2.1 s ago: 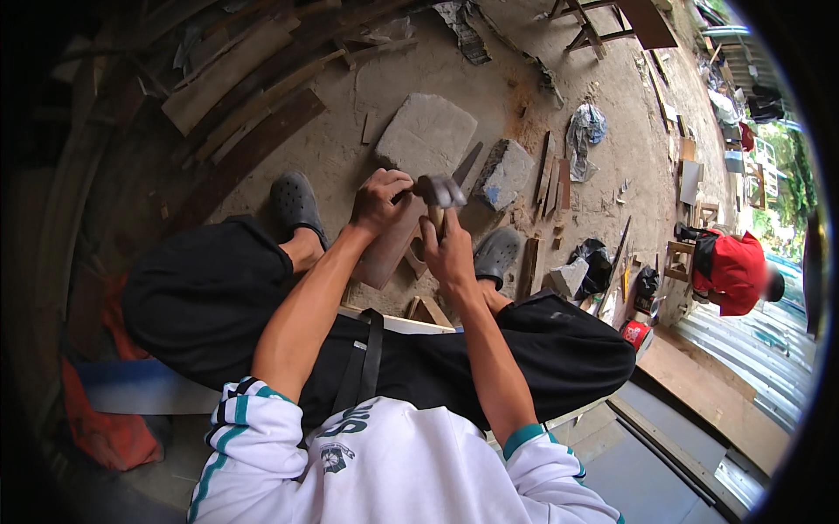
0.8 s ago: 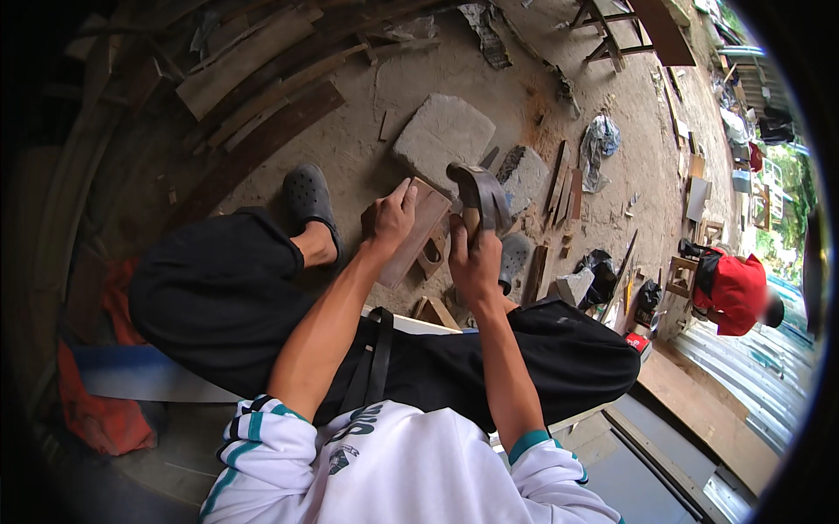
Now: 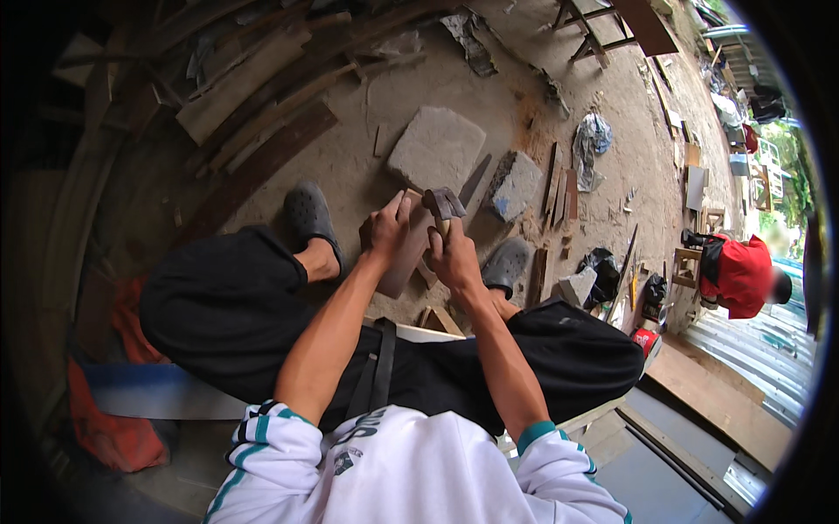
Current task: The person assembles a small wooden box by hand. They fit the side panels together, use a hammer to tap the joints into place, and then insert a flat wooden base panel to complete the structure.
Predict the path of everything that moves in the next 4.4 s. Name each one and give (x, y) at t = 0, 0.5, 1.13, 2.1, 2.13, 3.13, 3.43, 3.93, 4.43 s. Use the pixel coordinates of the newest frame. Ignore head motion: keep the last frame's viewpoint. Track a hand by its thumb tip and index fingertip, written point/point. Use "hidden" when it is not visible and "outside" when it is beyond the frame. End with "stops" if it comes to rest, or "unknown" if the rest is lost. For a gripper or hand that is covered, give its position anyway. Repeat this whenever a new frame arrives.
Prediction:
claw hammer with wooden handle: (443, 215) (447, 208) (455, 211) (445, 263) (447, 261) (509, 265) (509, 265) hidden hidden
four-sided wooden box frame: (405, 246) (405, 246) (393, 240) (380, 214) (378, 212) (424, 173) (431, 182) (444, 208) (456, 208)
left hand: (408, 198)/(403, 193) (406, 196)/(401, 190) (387, 180)/(393, 190) (345, 163)/(355, 160) (339, 163)/(351, 159) (323, 182)/(337, 199) (341, 170)/(368, 183) (406, 190)/(404, 195) (420, 191)/(414, 193)
right hand: (433, 233)/(446, 220) (437, 227)/(449, 214) (436, 221)/(447, 215) (438, 253)/(432, 255) (440, 252)/(434, 254) (474, 187)/(478, 177) (469, 199)/(478, 175) (489, 222)/(502, 184) (499, 221)/(510, 184)

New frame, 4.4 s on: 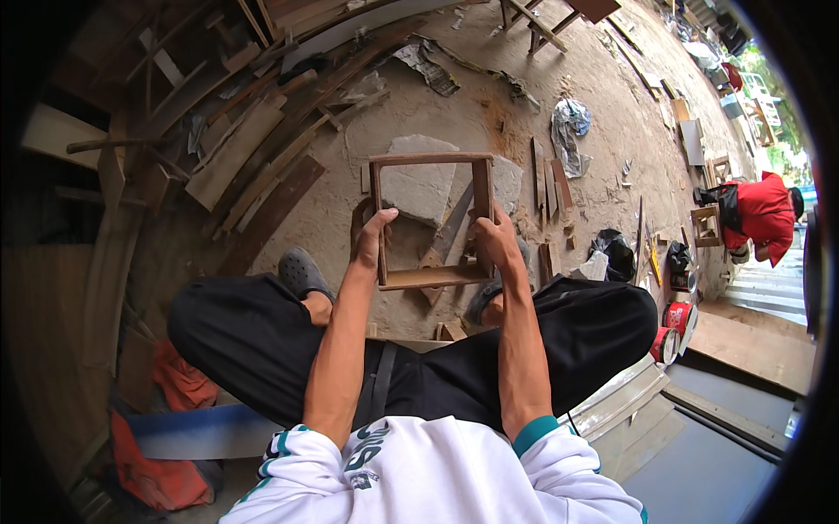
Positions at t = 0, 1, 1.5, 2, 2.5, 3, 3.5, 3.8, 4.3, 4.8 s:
four-sided wooden box frame: (433, 220) (421, 210) (422, 209) (421, 199) (426, 181) (429, 183) (438, 188) (426, 199) (468, 214) (486, 192)
left hand: (392, 212)/(392, 215) (349, 198)/(372, 218) (349, 197)/(373, 216) (347, 191)/(372, 206) (361, 182)/(393, 177) (370, 185)/(398, 183) (358, 189)/(379, 207) (349, 190)/(372, 216) (398, 197)/(415, 224) (404, 184)/(426, 205)
right hand: (478, 222)/(483, 186) (469, 210)/(465, 188) (473, 208)/(469, 183) (471, 190)/(473, 173) (467, 206)/(448, 206) (465, 224)/(446, 215) (480, 216)/(479, 190) (473, 216)/(482, 185) (512, 236)/(517, 216) (541, 225)/(549, 194)

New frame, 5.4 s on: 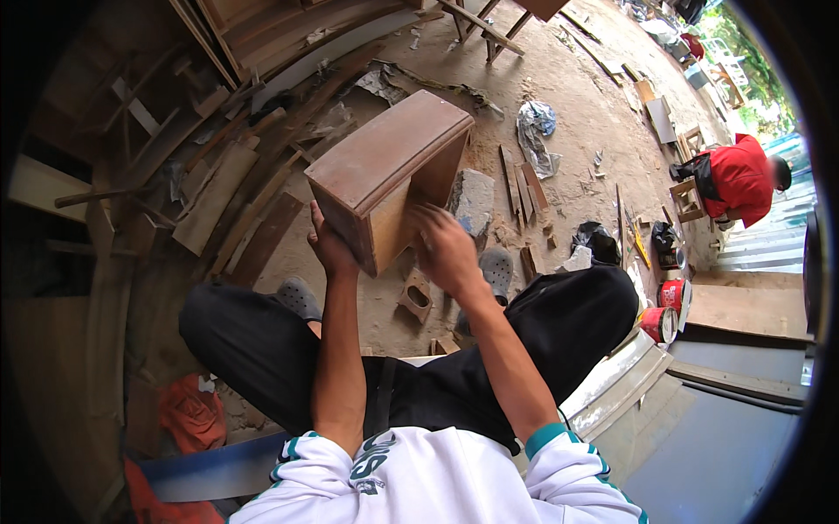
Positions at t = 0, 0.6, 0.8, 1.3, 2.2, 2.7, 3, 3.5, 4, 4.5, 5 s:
four-sided wooden box frame: (391, 181) (327, 195) (327, 205) (317, 248) (318, 252) (330, 259) (339, 262) (322, 255) (320, 230) (321, 237) (337, 240)
left hand: (312, 204)/(330, 193) (290, 239)/(310, 250) (291, 243)/(316, 254) (284, 259)/(318, 267) (334, 260)/(338, 263) (313, 265)/(309, 269) (333, 281)/(333, 287) (313, 277)/(317, 287) (251, 268)/(284, 258) (285, 262)/(307, 265) (293, 264)/(317, 267)
right hand: (417, 234)/(419, 212) (359, 258)/(369, 253) (354, 252)/(368, 255) (384, 224)/(385, 226) (351, 244)/(348, 247) (378, 224)/(371, 238) (389, 224)/(375, 238) (384, 212)/(379, 244) (395, 192)/(391, 226) (401, 197)/(397, 232) (412, 201)/(403, 235)

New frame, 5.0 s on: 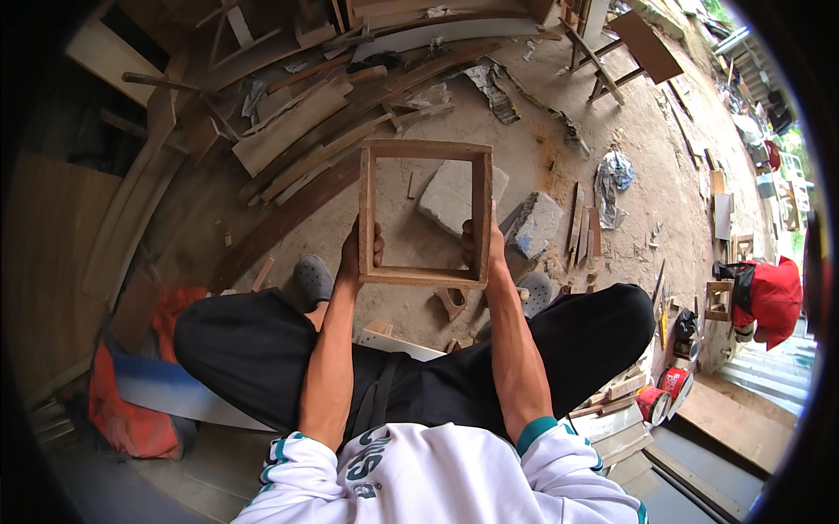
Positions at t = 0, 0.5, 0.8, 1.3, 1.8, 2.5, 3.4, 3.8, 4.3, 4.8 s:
claw hammer with wooden handle: (522, 295) (522, 295) (522, 295) (522, 295) (522, 295) (454, 286) (398, 254) stops
four-sided wooden box frame: (425, 214) (415, 225) (396, 225) (372, 212) (387, 215) (326, 255) stops
left hand: (356, 219)/(379, 230) (354, 227)/(370, 240) (346, 225)/(362, 235) (368, 222)/(357, 233) (392, 230)/(374, 227) (323, 230)/(331, 234) (295, 257)/(304, 261) (286, 246)/(294, 253) (185, 335)/(190, 327) (228, 347)/(234, 345)
right hand: (492, 204)/(473, 233) (471, 215)/(448, 227) (446, 234)/(450, 238) (447, 245)/(444, 249) (443, 254)/(453, 255) (477, 265)/(483, 263) (410, 224)/(407, 209) (322, 229)/(325, 221) (197, 314)/(201, 303) (234, 296)/(231, 286)

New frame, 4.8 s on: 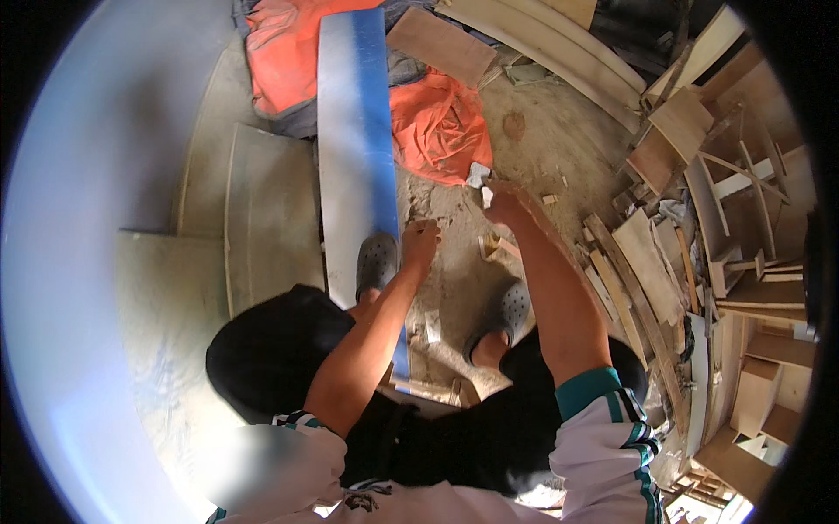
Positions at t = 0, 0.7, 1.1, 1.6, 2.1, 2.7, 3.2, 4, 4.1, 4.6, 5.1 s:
flat brown plywood panel: (442, 47) (434, 50) (452, 47) (505, 76) (722, 178) (779, 327) (698, 408) (660, 435) (660, 433) (616, 467) (655, 466)
left hand: (435, 219)/(435, 221) (417, 60)/(417, 70) (446, 43)/(434, 49) (478, 45)/(470, 40) (672, 70)/(665, 69) (753, 326)/(745, 286) (682, 352)/(689, 364) (664, 389)/(662, 380) (665, 388)/(663, 376) (647, 444)/(625, 430) (658, 463)/(641, 454)
right hand: (485, 209)/(494, 199) (492, 195)/(514, 184) (492, 195)/(514, 185) (588, 148)/(581, 153) (748, 245)/(733, 211) (773, 380)/(778, 373) (633, 430)/(666, 418) (652, 455)/(663, 470) (653, 457)/(662, 473) (629, 451)/(638, 437) (597, 468)/(606, 470)

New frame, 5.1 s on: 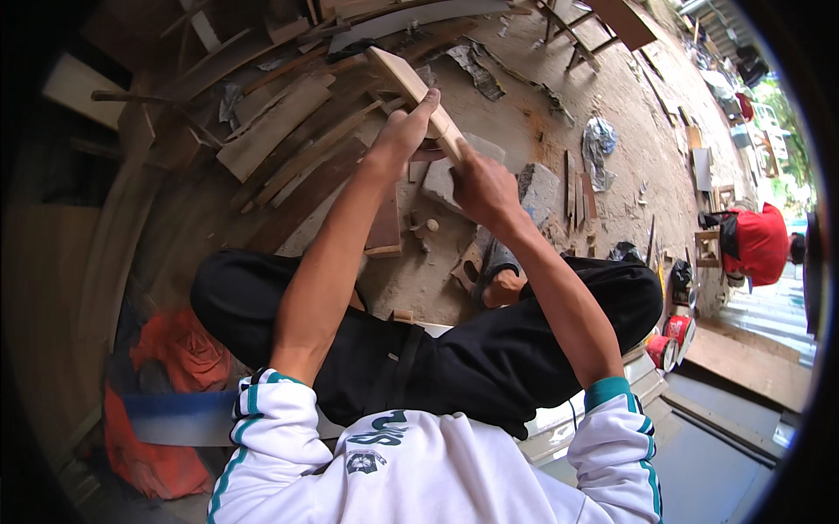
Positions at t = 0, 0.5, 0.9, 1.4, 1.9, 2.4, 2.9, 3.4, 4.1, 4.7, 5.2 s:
four-sided wooden box frame: (381, 220) (377, 201) (373, 223) (334, 233) (376, 203) (376, 203) (376, 203) hidden hidden hidden hidden
flat brown plywood panel: (422, 107) (538, 179) (508, 178) (395, 213) (365, 254) (358, 253) (357, 241) (363, 243) (365, 242) stops
left hand: (436, 91)/(441, 111) (403, 209)/(352, 183) (346, 227)/(323, 221) (338, 242)/(319, 241) (319, 239)/(320, 249) (317, 245)/(312, 256) (318, 235)/(309, 250) (331, 237)/(316, 250) (330, 249)/(329, 253) (333, 249)/(337, 253) (333, 246)/(336, 254)
right hand: (455, 177)/(465, 158) (560, 188)/(561, 187) (535, 177)/(533, 181) (431, 202)/(436, 217) (386, 238)/(402, 244) (392, 253)/(414, 242) (399, 245)/(416, 249) (409, 246)/(428, 252) (410, 246)/(426, 244) (411, 243)/(425, 241) (413, 244)/(432, 241)

